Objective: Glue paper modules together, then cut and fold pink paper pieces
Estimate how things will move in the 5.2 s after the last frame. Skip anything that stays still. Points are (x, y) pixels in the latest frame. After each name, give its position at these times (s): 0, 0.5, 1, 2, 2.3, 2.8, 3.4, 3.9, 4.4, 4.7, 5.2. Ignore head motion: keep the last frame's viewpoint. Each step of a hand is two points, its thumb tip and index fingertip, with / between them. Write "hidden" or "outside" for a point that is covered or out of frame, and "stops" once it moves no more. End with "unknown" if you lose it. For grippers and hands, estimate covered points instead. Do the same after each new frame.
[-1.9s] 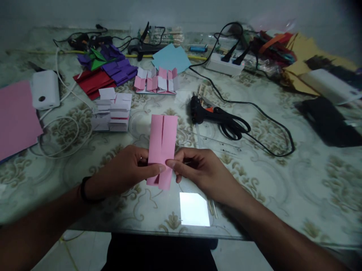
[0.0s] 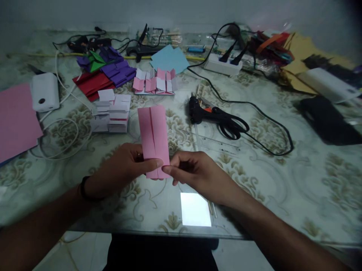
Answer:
folded pink paper piece: (154, 142) (140, 143) (142, 149) (167, 165) (166, 171) (166, 174) (156, 158) (164, 173) (167, 168) (160, 154) (165, 165)
left hand: (161, 160)/(158, 168) (160, 156)/(154, 160) (151, 142)/(146, 149) (161, 159)/(158, 160) (162, 164)/(160, 167) (162, 165)/(160, 172) (150, 151)/(145, 158) (159, 166)/(162, 173) (157, 161)/(157, 168) (148, 147)/(146, 152) (161, 161)/(164, 163)
right hand: (157, 170)/(170, 175) (167, 156)/(170, 163) (173, 158)/(175, 165) (169, 161)/(173, 167) (168, 163)/(171, 167) (168, 168)/(170, 169) (194, 139)/(195, 142) (171, 169)/(171, 172) (180, 166)/(180, 168) (198, 152)/(199, 153) (168, 162)/(169, 166)

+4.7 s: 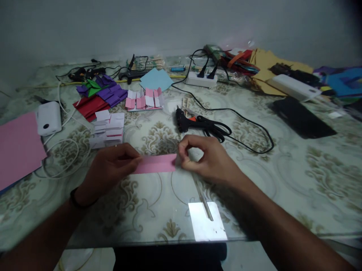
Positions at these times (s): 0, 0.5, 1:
folded pink paper piece: (152, 164) (157, 173) (156, 177)
left hand: (141, 159)/(140, 163) (153, 170)/(156, 172) (150, 175)/(154, 177)
right hand: (185, 159)/(185, 160) (159, 171)/(161, 174) (157, 176)/(159, 181)

